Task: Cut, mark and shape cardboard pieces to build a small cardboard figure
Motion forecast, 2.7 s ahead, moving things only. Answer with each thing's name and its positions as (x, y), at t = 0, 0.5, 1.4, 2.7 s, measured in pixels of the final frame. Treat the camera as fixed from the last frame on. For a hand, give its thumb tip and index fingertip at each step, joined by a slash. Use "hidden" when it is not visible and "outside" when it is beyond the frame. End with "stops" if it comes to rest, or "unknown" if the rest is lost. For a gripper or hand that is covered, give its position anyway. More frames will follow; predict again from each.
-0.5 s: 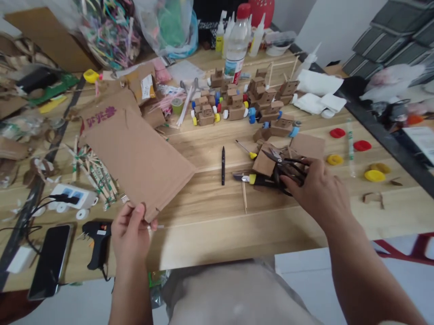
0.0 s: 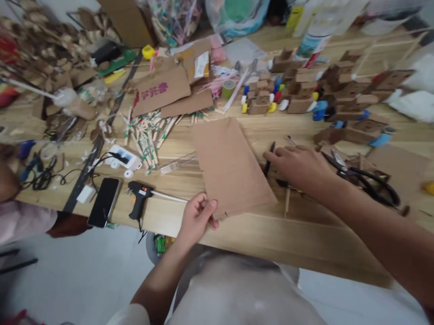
clear plastic ruler: (181, 162) (180, 160) (185, 168) (208, 184)
black marker pen: (269, 159) (286, 165) (285, 208) (249, 214)
left hand: (223, 197)/(206, 209) (185, 174)/(188, 168) (180, 175)/(172, 163) (212, 216)/(213, 196)
right hand: (280, 159)/(265, 165) (288, 164)/(281, 167) (278, 216)/(277, 218) (244, 212)/(232, 212)

